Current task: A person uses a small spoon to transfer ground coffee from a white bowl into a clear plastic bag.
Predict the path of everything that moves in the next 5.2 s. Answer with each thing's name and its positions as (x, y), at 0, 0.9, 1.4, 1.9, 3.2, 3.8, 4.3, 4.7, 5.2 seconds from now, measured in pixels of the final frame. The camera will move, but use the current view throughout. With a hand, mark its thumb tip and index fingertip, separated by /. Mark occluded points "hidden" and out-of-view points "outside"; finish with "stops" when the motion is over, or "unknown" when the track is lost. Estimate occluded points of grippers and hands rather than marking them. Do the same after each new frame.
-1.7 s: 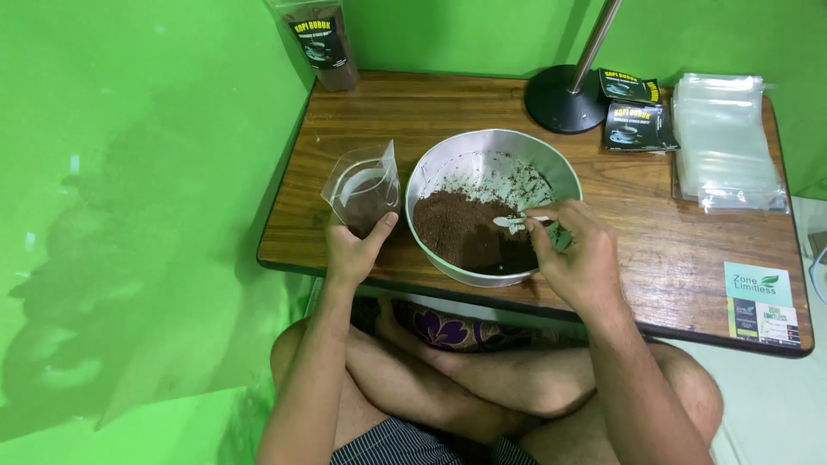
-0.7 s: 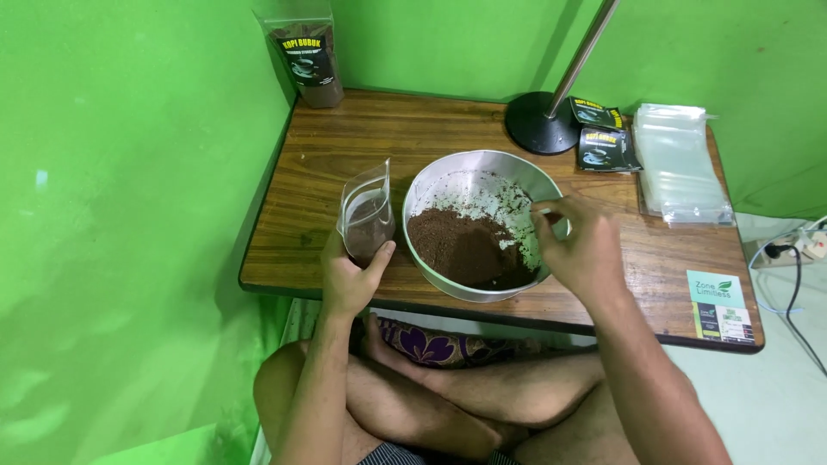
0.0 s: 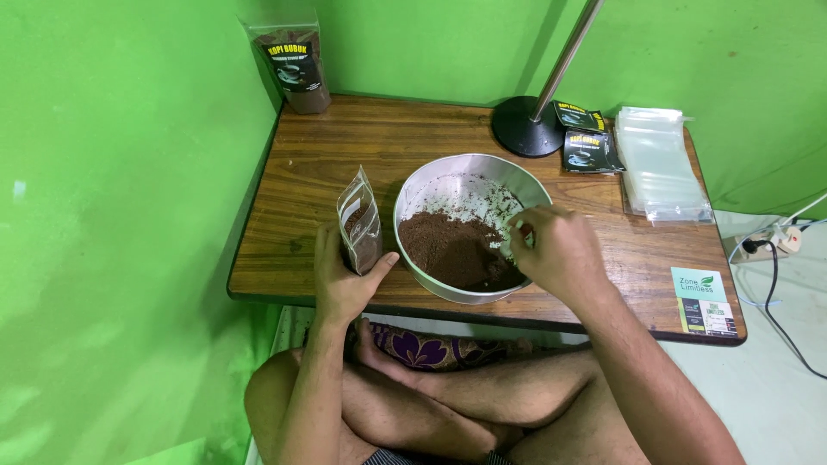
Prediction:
clear plastic zip bag of ground coffee: (359, 226) (357, 226) (356, 224) (359, 224) (416, 236) (376, 219) (366, 220) (371, 223) (423, 234)
small white plastic spoon: (512, 229) (519, 230) (514, 229) (492, 239) (508, 190) (518, 201) (462, 238) (491, 216) (517, 183)
left hand: (398, 254)/(360, 224) (396, 253)/(356, 221) (395, 252)/(358, 224) (395, 251)/(361, 226) (457, 267)/(418, 200) (431, 241)/(371, 183) (412, 242)/(359, 187) (410, 247)/(363, 176) (457, 256)/(419, 194)
right hand: (520, 234)/(516, 231) (522, 232)/(519, 228) (517, 234)/(516, 229) (498, 238)/(493, 234) (534, 182)/(530, 174) (542, 204)/(535, 192) (472, 238)/(463, 225) (509, 212)/(503, 200) (541, 177)/(535, 160)

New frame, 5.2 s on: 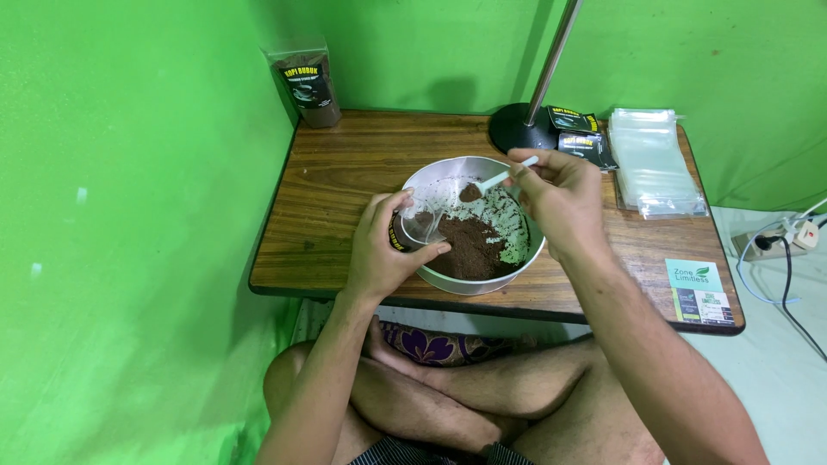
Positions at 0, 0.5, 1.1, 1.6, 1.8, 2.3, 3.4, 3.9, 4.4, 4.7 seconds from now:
clear plastic zip bag of ground coffee: (415, 229) (415, 230) (361, 229) (357, 231) (349, 227) (356, 228) (352, 228) (352, 220) (359, 227) (361, 228)
small white plastic spoon: (498, 178) (461, 194) (490, 221) (484, 231) (483, 231) (482, 230) (463, 228) (467, 227) (484, 207) (471, 231)
left hand: (447, 249)/(410, 192) (448, 252)/(412, 194) (386, 260)/(366, 217) (378, 258)/(358, 237) (374, 255)/(354, 232) (378, 256)/(357, 234) (368, 249)/(339, 224) (381, 248)/(361, 230) (388, 251)/(367, 236) (390, 248)/(372, 239)
right hand: (519, 172)/(513, 156) (480, 194)/(472, 172) (509, 222)/(504, 207) (501, 231)/(495, 219) (500, 231)/(494, 221) (499, 229)/(496, 224) (475, 226)/(468, 215) (481, 225)/(474, 217) (501, 203)/(489, 195) (475, 231)/(472, 230)

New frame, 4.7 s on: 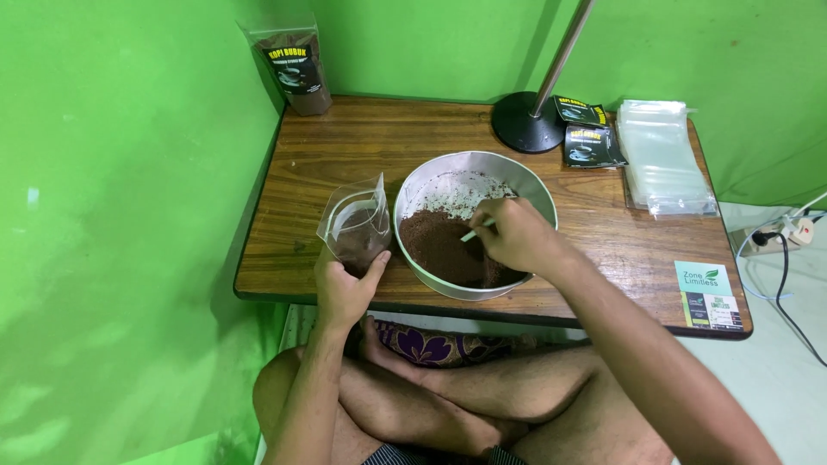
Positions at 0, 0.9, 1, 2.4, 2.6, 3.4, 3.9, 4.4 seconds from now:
small white plastic spoon: (476, 231) (481, 207) (477, 208) (439, 216) (436, 235) (471, 248) (493, 256) (467, 250)
right hand: (480, 231)/(476, 230) (499, 202)/(489, 203) (486, 191)/(479, 192) (461, 200)/(449, 203) (459, 218)/(444, 219) (502, 254)/(502, 262) (518, 250)/(516, 252) (478, 253)/(475, 256)

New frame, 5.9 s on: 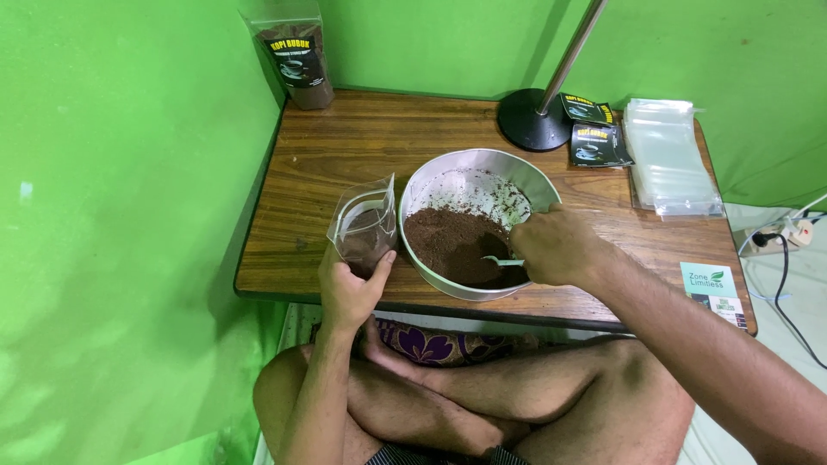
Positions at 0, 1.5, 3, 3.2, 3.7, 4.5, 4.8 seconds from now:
clear plastic zip bag of ground coffee: (364, 227) (370, 229) (369, 227) (370, 232) (378, 227) (410, 227) (428, 229)
small white plastic spoon: (507, 262) (471, 274) (470, 226) (474, 219) (496, 212) (513, 213) (530, 195)
left hand: (397, 249)/(377, 243) (410, 248)/(377, 238) (399, 261)/(361, 225) (395, 264)/(370, 233) (426, 277)/(362, 212) (459, 266)/(408, 178) (469, 256)/(429, 192)
right hand: (533, 263)/(538, 257) (482, 274)/(475, 282) (487, 222)/(476, 218) (493, 216)/(484, 212) (516, 206)/(511, 202) (534, 210)/(531, 206) (559, 189)/(554, 183)

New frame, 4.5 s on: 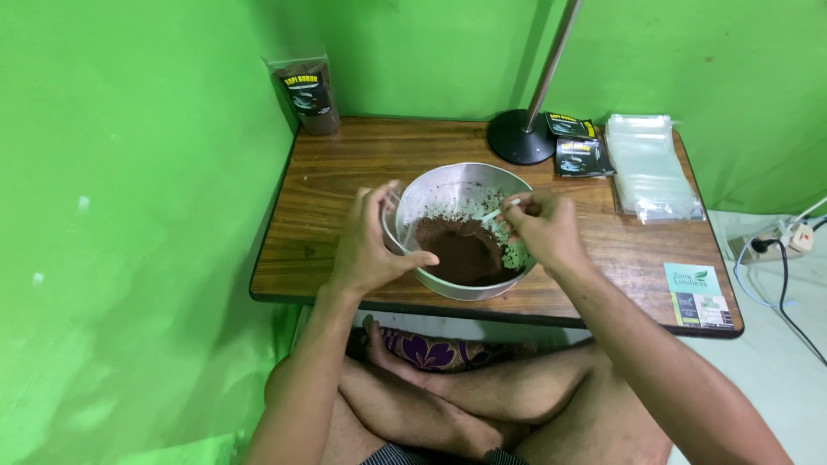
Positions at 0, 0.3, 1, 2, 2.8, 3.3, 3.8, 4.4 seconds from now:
clear plastic zip bag of ground coffee: (395, 227) (413, 229) (379, 223) (356, 220) stops
small white plastic spoon: (494, 213) (504, 194) (455, 180) (470, 234) (480, 214) (477, 193) (478, 195) (493, 204)
left hand: (440, 260)/(393, 185) (450, 252)/(412, 196) (428, 248)/(386, 193) (400, 249)/(372, 221) stops
right hand: (512, 209)/(510, 207) (529, 186)/(526, 182) (481, 175)/(469, 170) (491, 231)/(483, 226) (495, 203)/(489, 202) (487, 183)/(484, 182) (477, 193)/(476, 189) (496, 205)/(495, 200)

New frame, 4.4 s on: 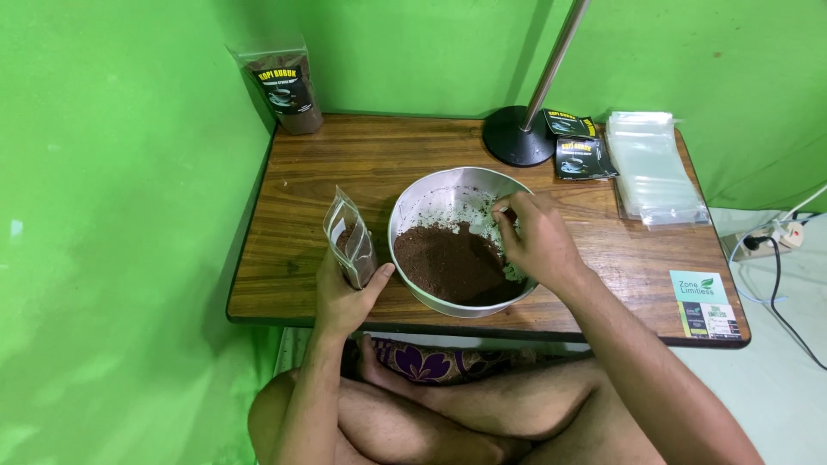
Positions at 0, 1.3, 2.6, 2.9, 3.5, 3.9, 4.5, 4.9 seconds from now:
clear plastic zip bag of ground coffee: (350, 240) (351, 244) (354, 242) (355, 243) (352, 245) (371, 238) (424, 256) (391, 256)
small white plastic spoon: (499, 217) (507, 248) (466, 243) (435, 261) (461, 250) (484, 238) (453, 247) (490, 230)
left hand: (397, 270)/(368, 237) (398, 266)/(371, 233) (406, 274)/(377, 234) (405, 275)/(376, 233) (405, 280)/(372, 234) (421, 268)/(372, 197) (443, 286)/(424, 219) (431, 278)/(388, 213)
right hand: (503, 218)/(502, 213) (519, 245)/(515, 232) (486, 242)/(477, 231) (446, 262)/(433, 251) (480, 252)/(467, 238) (507, 235)/(497, 221) (474, 246)/(466, 242) (517, 229)/(510, 213)

